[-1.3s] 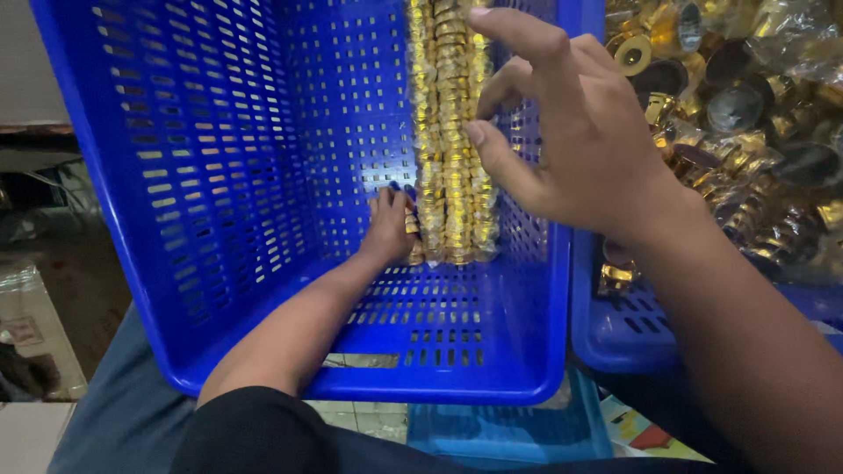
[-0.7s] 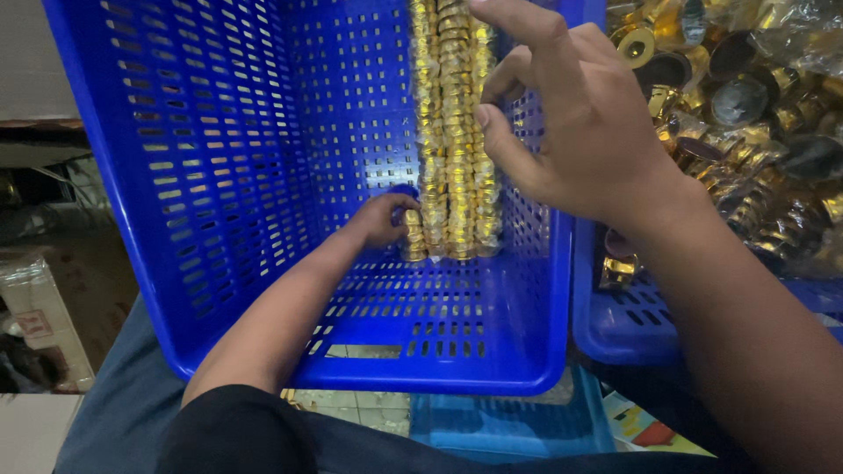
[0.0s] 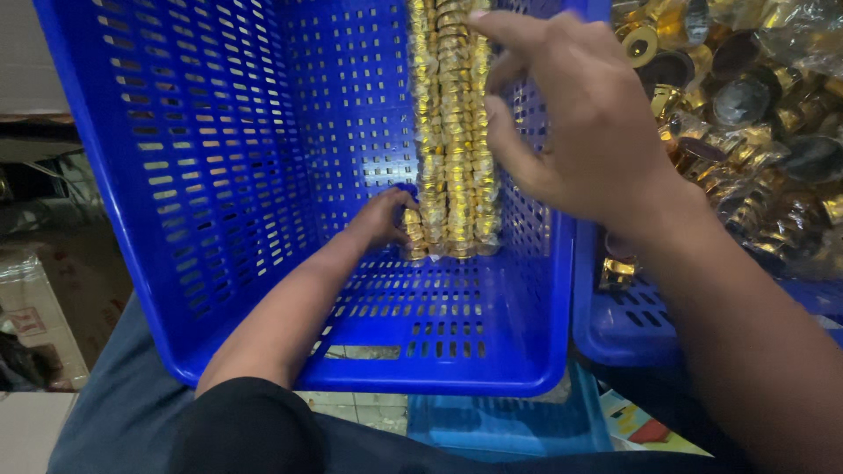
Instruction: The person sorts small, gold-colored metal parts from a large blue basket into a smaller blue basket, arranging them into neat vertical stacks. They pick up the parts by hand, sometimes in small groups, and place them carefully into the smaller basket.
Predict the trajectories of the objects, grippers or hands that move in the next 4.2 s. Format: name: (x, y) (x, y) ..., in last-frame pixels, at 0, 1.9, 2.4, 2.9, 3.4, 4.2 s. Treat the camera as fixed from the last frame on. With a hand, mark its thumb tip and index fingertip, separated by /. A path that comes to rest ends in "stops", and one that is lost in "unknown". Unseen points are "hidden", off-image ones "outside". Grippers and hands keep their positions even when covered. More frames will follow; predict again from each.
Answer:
gold cap in plastic wrap: hidden hidden hidden (830, 101) outside (394, 224)
left hand: (411, 249)/(416, 211) (413, 240)/(422, 215) (463, 193)/(464, 154) (538, 268)/(549, 195) (438, 329)/(447, 298) (403, 236)/(412, 217)
right hand: (495, 89)/(481, 22) outside outside (799, 130)/(808, 89) outside (777, 116)/(779, 93)

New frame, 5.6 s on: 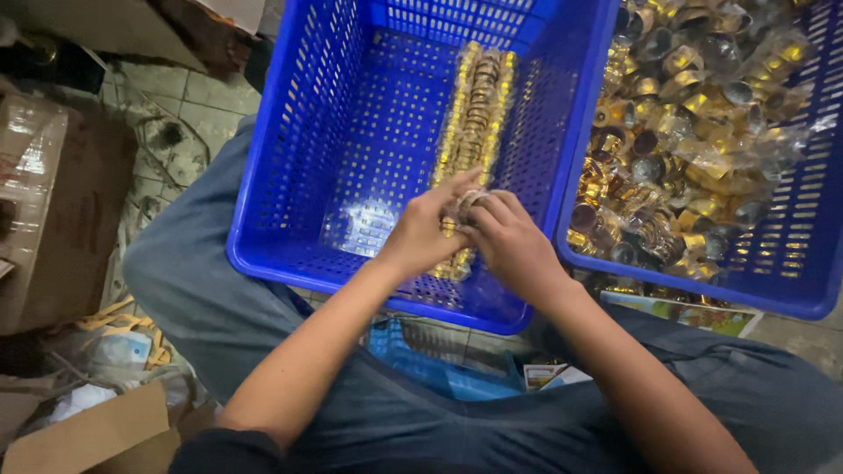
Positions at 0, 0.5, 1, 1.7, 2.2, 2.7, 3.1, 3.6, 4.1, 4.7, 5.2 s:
gold cap in plastic wrap: (460, 211) (465, 213) (409, 199) (405, 231) (409, 230) (407, 228) (411, 222) stops
gold cap in plastic wrap: (472, 205) (478, 210) (412, 192) (407, 221) (410, 220) (412, 218) (416, 212) stops
gold cap in plastic wrap: hidden hidden hidden hidden hidden hidden hidden (688, 206) (491, 187) (478, 167) (516, 181)
gold cap in plastic wrap: hidden hidden hidden hidden hidden hidden hidden hidden hidden (741, 182) (539, 186)
left hand: (479, 233)/(482, 169) (465, 204)/(486, 182) (404, 213)/(415, 191) (407, 223)/(413, 220) (398, 236)/(404, 230) (392, 222)/(403, 220) (406, 214)/(415, 193) (524, 195)/(535, 179) (494, 148)/(514, 156) (465, 132)/(485, 147) (520, 165)/(518, 162)
right hand: (464, 230)/(472, 226) (457, 237)/(469, 216) (481, 218)/(491, 192) (481, 206)/(486, 184) (487, 207)/(490, 185) (480, 208)/(480, 182) (663, 159)/(657, 143) (680, 206)/(686, 191) (576, 168)/(568, 139) (702, 223)/(705, 221) (542, 183)/(552, 166)

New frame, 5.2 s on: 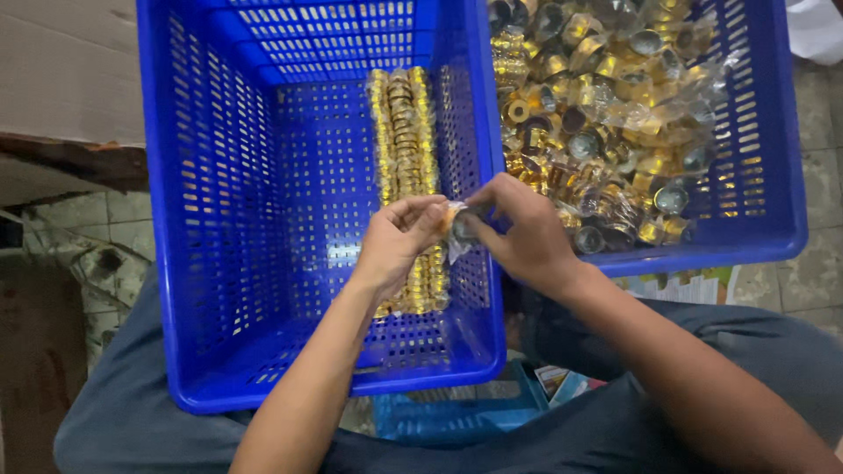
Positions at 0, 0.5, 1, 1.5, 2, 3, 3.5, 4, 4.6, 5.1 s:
gold cap in plastic wrap: (445, 220) (440, 225) (362, 197) (373, 251) (373, 256) (372, 258) stops
gold cap in plastic wrap: (464, 226) (448, 235) (361, 190) (372, 243) (372, 250) (371, 251) (373, 249) stops
left hand: (441, 205)/(442, 197) (437, 201)/(449, 202) (381, 206)/(368, 177) (379, 262)/(375, 240) (382, 267)/(376, 246) (379, 274)/(372, 247) (385, 286)/(374, 245) (384, 297)/(373, 242) (389, 300)/(374, 241) (395, 294)/(375, 241)
right hand: (466, 220)/(467, 204) (454, 219)/(469, 237) (431, 229)/(434, 200) (447, 215)/(438, 201) (450, 211)/(437, 200) (453, 211)/(440, 202) (454, 211)/(441, 202) (455, 211)/(443, 202) stops

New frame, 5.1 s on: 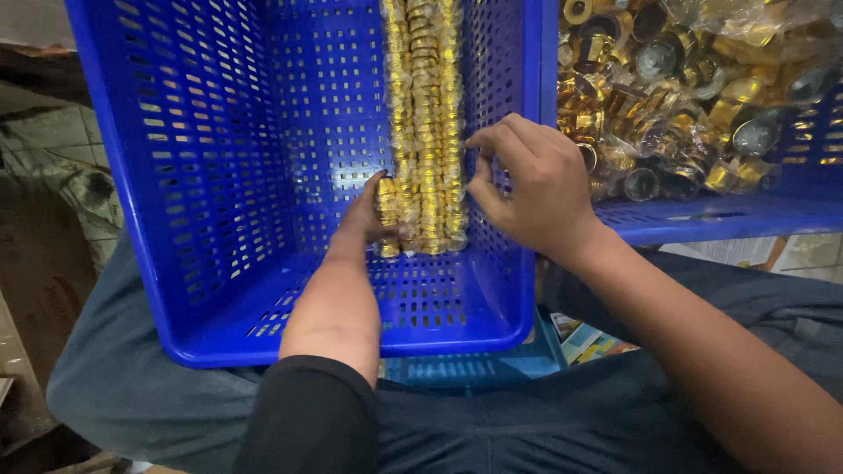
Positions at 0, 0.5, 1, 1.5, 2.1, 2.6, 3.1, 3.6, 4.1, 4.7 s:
gold cap in plastic wrap: hidden hidden hidden hidden hidden hidden hidden (721, 171) (585, 196) (405, 233)
left hand: (405, 234)/(384, 173) (400, 224)/(378, 174) (393, 194)/(382, 181) (390, 202)/(384, 180) (391, 202)/(385, 178) (380, 184)/(376, 173) (381, 167)/(366, 136) (354, 260)/(348, 227) (405, 262)/(416, 223) (425, 225)/(430, 217)
right hand: (485, 162)/(473, 150) (487, 162)/(472, 150) (482, 161)/(469, 146) (483, 158)/(469, 147) (482, 160)/(468, 149) (473, 176)/(465, 156) (695, 48)/(690, 11) (694, 198)/(710, 200) (628, 199)/(555, 189) (790, 68)/(769, 77)

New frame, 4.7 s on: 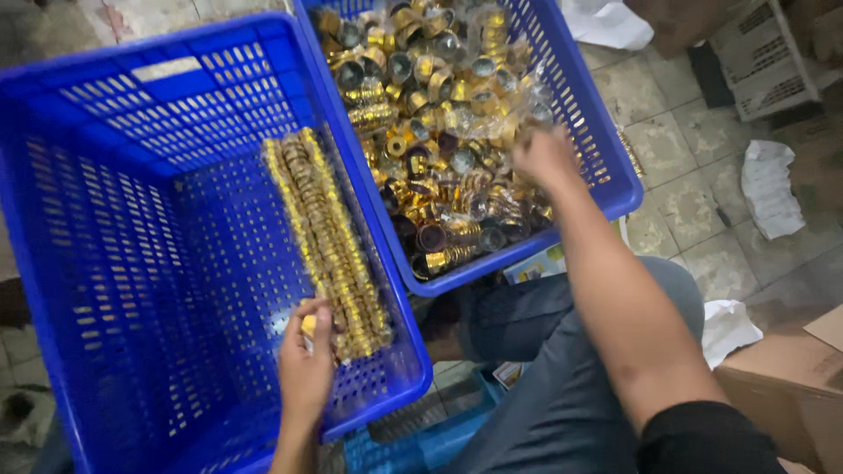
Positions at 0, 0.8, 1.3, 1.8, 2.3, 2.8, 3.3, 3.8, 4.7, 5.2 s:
gold cap in plastic wrap: (311, 324) (312, 321) (299, 324) (270, 268) (304, 292) stops
gold cap in plastic wrap: (527, 137) (318, 316) (304, 319) (267, 262) (301, 286) stops
gold cap in plastic wrap: hidden (557, 208) (557, 208) (557, 208) (557, 208) (557, 208) (557, 208) (547, 206) (328, 315) (354, 291)
left hand: (324, 312)/(329, 306) (293, 309)/(325, 301) (278, 310)/(303, 307) (293, 269)/(247, 257) (318, 294)/(301, 283) (316, 298)/(307, 286) (316, 300)/(304, 285) (315, 297)/(297, 280) (312, 307)/(324, 300) (365, 301)/(336, 276)
right hand: (520, 144)/(517, 151) (323, 340)/(312, 338) (328, 341)/(303, 336) (352, 291)/(338, 281) (345, 291)/(335, 284) (340, 288)/(330, 287) (386, 222)/(368, 210) (535, 212)/(547, 206) (408, 248)/(385, 247) (533, 154)/(533, 152)

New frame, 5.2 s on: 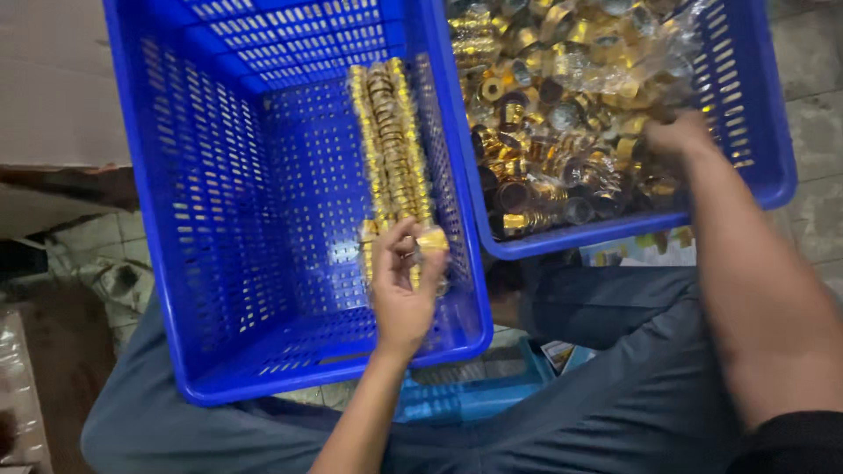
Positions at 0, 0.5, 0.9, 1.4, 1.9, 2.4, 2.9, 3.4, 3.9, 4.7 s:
gold cap in plastic wrap: (429, 241) (445, 250) (432, 251) (424, 255) (372, 197) (352, 209) (360, 222) (362, 225) (364, 227) hidden
gold cap in plastic wrap: (659, 132) (510, 156) (440, 234) (435, 244) (379, 199) (347, 203) (358, 214) (359, 216) (362, 219) hidden
left hand: (437, 253)/(412, 222) (469, 271)/(435, 231) (455, 268)/(420, 230) (446, 266)/(415, 228) (379, 180)/(359, 167) (370, 211)/(345, 199) (372, 223)/(356, 205) (370, 230)/(353, 206) (378, 241)/(360, 212) (392, 205)/(385, 182)
right hand: (646, 124)/(645, 122) (514, 166)/(503, 143) (459, 260)/(437, 214) (444, 253)/(429, 229) (429, 219)/(420, 193) (413, 252)/(404, 229) (413, 248)/(406, 231) (413, 248)/(412, 235) (411, 248)/(414, 238) (522, 120)/(512, 98)

